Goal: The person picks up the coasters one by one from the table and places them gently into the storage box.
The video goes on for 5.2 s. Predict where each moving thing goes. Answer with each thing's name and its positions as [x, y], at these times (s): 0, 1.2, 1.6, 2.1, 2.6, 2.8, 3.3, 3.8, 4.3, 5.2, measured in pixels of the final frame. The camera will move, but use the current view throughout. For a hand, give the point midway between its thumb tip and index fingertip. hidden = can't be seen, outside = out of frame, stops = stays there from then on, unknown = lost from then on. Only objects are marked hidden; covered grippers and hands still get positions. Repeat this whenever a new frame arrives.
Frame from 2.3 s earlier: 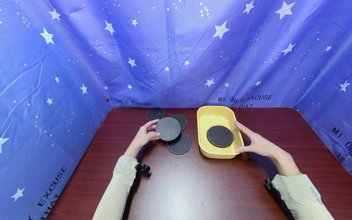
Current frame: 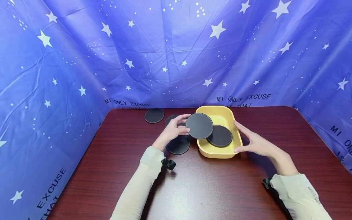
round black coaster: [200, 126] [214, 131] [217, 131] [219, 134] stops
left hand: [193, 123] [210, 125] [210, 125] [214, 129] [214, 128] [214, 127] [212, 125] [198, 124] [181, 130] [173, 139]

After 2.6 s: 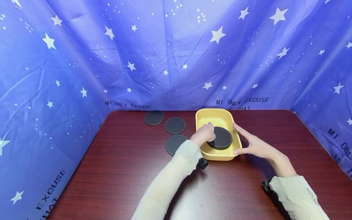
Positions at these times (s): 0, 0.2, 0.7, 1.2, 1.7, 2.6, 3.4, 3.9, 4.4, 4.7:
round black coaster: [176, 144] [176, 144] [176, 144] [176, 144] [176, 144] [176, 144] [178, 144] [176, 144] [175, 141] [177, 136]
left hand: [214, 130] [213, 129] [212, 127] [198, 126] [181, 132] [174, 140] [177, 144] [175, 142] [169, 137] [170, 132]

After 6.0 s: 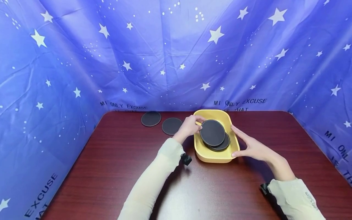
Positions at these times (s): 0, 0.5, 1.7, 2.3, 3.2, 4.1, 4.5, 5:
round black coaster: [212, 133] [217, 136] [216, 140] stops
round black coaster: [151, 119] [151, 119] [151, 119] [151, 119] [151, 119] [148, 119] [157, 117] [173, 119]
left hand: [207, 125] [212, 124] [192, 112] [149, 114] [151, 121] [144, 119] [152, 117] [167, 119]

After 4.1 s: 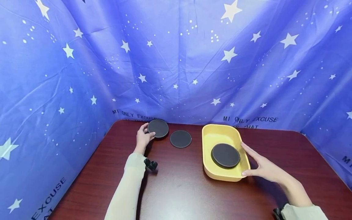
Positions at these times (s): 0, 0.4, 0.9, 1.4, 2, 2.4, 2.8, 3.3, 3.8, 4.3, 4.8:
round black coaster: [158, 128] [167, 127] [183, 131] [201, 137] [219, 142] [225, 146] [227, 151] stops
left hand: [153, 129] [162, 127] [177, 130] [194, 135] [215, 135] [219, 136] [222, 142] [219, 133] [194, 125] [177, 129] [179, 134]

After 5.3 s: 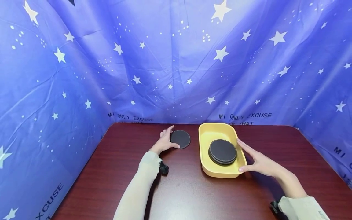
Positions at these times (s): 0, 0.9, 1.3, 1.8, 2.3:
round black coaster: [180, 139] [174, 138] [172, 139] [179, 134] [191, 135]
left hand: [179, 136] [168, 134] [167, 133] [172, 128] [184, 127]

